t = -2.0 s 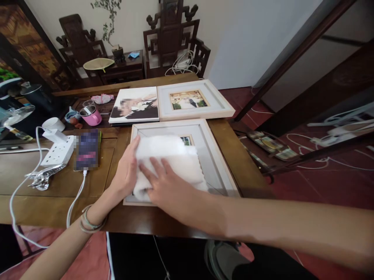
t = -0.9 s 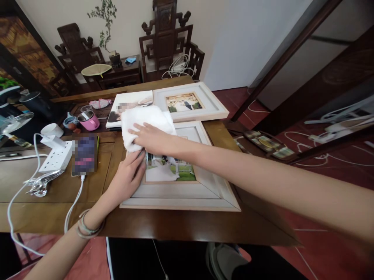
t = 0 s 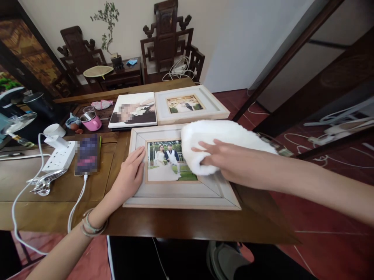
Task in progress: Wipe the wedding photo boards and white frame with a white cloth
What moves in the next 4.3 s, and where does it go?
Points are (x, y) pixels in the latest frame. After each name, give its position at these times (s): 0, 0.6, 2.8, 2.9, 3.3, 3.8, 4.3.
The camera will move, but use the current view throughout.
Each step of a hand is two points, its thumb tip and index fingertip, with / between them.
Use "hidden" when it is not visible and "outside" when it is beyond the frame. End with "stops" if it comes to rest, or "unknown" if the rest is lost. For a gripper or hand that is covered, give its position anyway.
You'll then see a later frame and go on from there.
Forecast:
white fluffy cloth: (222, 147) (211, 128) (221, 191) (216, 175) (201, 127) (212, 187) (194, 138)
right hand: (226, 164)/(205, 170) (213, 146)/(194, 148) (210, 224)/(196, 216) unknown

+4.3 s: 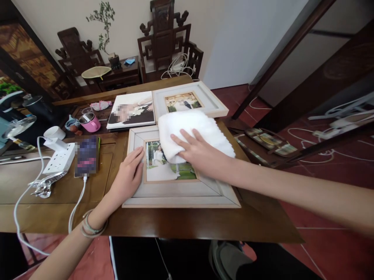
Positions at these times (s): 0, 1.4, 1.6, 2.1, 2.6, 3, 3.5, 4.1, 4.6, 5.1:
white fluffy cloth: (192, 136) (195, 146) (192, 130) (190, 171) (191, 160) (181, 151) (185, 172) (171, 130) (178, 170) (162, 152)
left hand: (143, 164)/(147, 151) (143, 164)/(148, 152) (142, 164)/(146, 150) (143, 164)/(146, 151) (144, 164)/(146, 150) (143, 165)/(146, 150) (143, 164)/(147, 150) (141, 163)/(147, 150) (141, 164)/(147, 150) (135, 160)/(135, 141)
right hand: (194, 156)/(180, 156) (199, 167)/(176, 159) (193, 152)/(177, 148) (196, 203)/(171, 191) (190, 190)/(173, 180) (184, 169)/(165, 166) (191, 209)/(168, 196) (171, 153)/(158, 150) (186, 190)/(166, 195) (155, 173)/(147, 174)

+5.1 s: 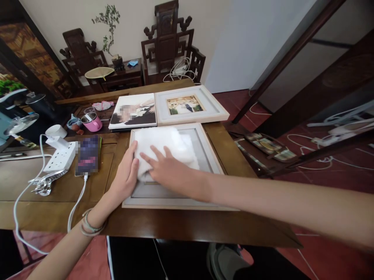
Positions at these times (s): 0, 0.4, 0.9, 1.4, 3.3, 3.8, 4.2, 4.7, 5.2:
white fluffy cloth: (164, 153) (197, 173) (205, 151) (171, 129) (248, 198) (189, 196) (177, 195) (163, 194) (162, 184)
left hand: (137, 160)/(137, 142) (145, 164)/(147, 150) (142, 164)/(146, 151) (142, 164)/(148, 152) (136, 168)/(147, 152) (136, 168)/(147, 152) (135, 168)/(146, 152) (133, 159)/(141, 149) (132, 157)/(138, 145)
right hand: (156, 174)/(148, 175) (206, 201)/(183, 198) (202, 176)/(185, 170) (170, 148)/(154, 144) (224, 218)/(217, 220) (185, 235)/(168, 222) unknown

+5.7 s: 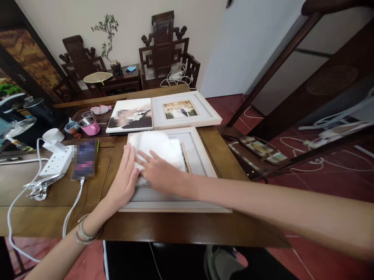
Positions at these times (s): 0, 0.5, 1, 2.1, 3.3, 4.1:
white fluffy cloth: (155, 155) (143, 149) (165, 137) hidden (186, 136) (187, 137)
left hand: (137, 169)/(134, 147) (139, 169)/(138, 147) (141, 170)/(142, 153) (131, 173)/(146, 161) (139, 167)/(143, 155) (139, 166)/(140, 153)
right hand: (146, 176)/(141, 175) (144, 164)/(142, 165) (163, 153)/(156, 154) unknown

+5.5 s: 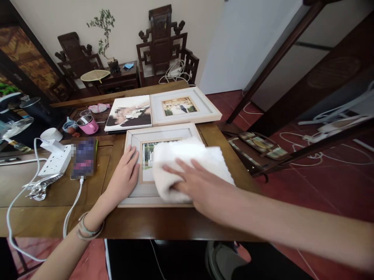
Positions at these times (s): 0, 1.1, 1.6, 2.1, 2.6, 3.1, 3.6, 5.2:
white fluffy cloth: (189, 171) (177, 128) (182, 192) (164, 141) (165, 153) (160, 173) (179, 178) hidden
left hand: (139, 164)/(141, 151) (137, 164)/(142, 151) (136, 164)/(141, 151) (136, 164)/(141, 150) (136, 163)/(138, 147) (131, 162)/(131, 142) (136, 160)/(139, 149) (137, 163)/(143, 152)
right hand: (197, 195)/(169, 187) (186, 148)/(162, 145) (198, 234)/(162, 216) (167, 163)/(151, 163) (170, 172)/(152, 174) (159, 202)/(145, 196) (188, 206)/(170, 209) unknown

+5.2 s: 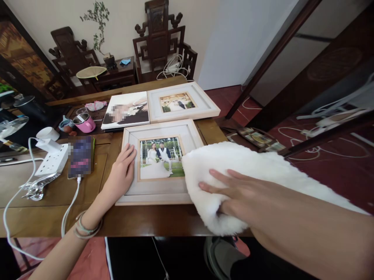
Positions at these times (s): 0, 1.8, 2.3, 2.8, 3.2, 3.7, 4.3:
white fluffy cloth: hidden (230, 180) (200, 131) (191, 130) (200, 169) (182, 128) (186, 164)

